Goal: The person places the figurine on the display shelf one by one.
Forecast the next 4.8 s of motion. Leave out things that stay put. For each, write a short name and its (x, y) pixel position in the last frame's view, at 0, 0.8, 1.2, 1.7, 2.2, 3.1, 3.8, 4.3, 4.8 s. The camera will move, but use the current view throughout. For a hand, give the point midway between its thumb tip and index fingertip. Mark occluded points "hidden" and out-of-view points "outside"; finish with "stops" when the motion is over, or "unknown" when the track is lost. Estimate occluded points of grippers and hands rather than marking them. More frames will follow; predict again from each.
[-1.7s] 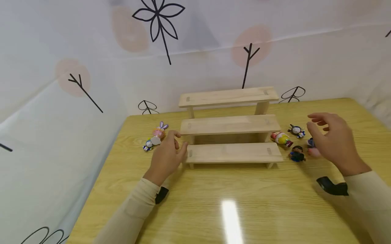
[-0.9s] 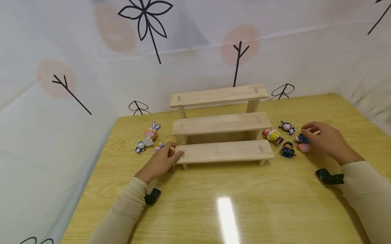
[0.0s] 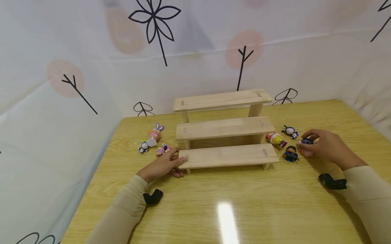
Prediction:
blue shark-hood figurine: (306, 142) (310, 140) (311, 135) (304, 127) (282, 125) (222, 126) (199, 126) (191, 127) (187, 127)
left hand: (189, 152) (189, 152) (190, 152) (190, 152) (190, 160) stops
right hand: (306, 141) (311, 138) (311, 133) (305, 127) (287, 125) (226, 125) (202, 126) (193, 127) (190, 126)

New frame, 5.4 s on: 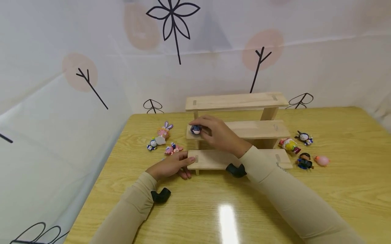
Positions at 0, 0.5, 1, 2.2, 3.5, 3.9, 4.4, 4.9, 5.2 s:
dark whale-hood figurine with white face: (304, 138) (304, 138) (304, 138) (304, 138) (304, 137) (303, 139) (303, 133) (307, 118) (298, 118)
right hand: (200, 128) (196, 128) (198, 127) (271, 130) (308, 136) (307, 138) (307, 132) (313, 116) (306, 116)

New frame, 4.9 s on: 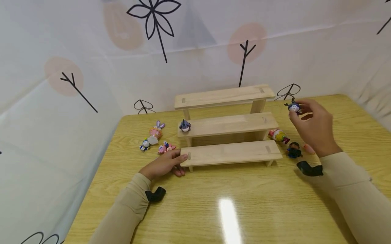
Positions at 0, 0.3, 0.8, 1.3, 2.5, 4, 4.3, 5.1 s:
dark whale-hood figurine with white face: (294, 108) (285, 108) (251, 114) (225, 119) (202, 120) stops
right hand: (299, 106) (292, 106) (259, 113) (230, 117) (206, 119) (228, 127) (248, 127) (286, 115)

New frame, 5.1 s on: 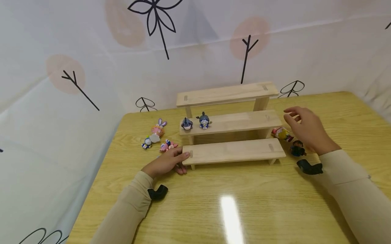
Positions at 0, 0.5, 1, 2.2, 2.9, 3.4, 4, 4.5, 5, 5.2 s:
pink bear figurine with yellow base: (282, 134) (279, 134) (281, 131) (289, 120) (294, 104) (267, 108) (242, 108) (233, 110) (229, 113) (228, 113)
right hand: (290, 113) (284, 123) (283, 126) (288, 116) (298, 98) (273, 104) (247, 104) (237, 107) (232, 111) (231, 111)

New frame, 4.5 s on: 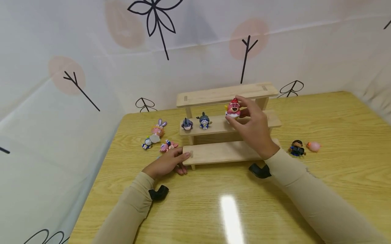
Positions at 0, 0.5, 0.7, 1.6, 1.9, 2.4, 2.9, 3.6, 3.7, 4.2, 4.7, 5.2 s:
pink bear figurine with yellow base: (233, 110) (229, 113) (228, 114) stops
black-haired figurine in blue shirt: (297, 148) (297, 148) (297, 148) (297, 148) (297, 148) (297, 148) (297, 148) (297, 148) (298, 148) (297, 146) (296, 143) (296, 139)
right hand: (237, 108) (232, 111) (231, 112) (231, 114) (242, 113) (270, 118) (297, 123) (300, 144) (300, 145) (300, 146) (298, 144) (297, 140)

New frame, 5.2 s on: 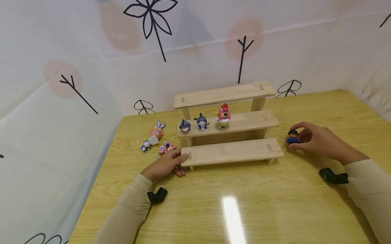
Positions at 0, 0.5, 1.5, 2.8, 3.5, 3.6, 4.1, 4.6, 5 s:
black-haired figurine in blue shirt: (293, 138) (296, 125) (283, 133) (280, 134) (282, 133) (283, 132) (284, 132) (280, 130) (270, 126)
right hand: (295, 139) (300, 125) (287, 133) (284, 136) (287, 134) (287, 134) (288, 133) (285, 132) (276, 128)

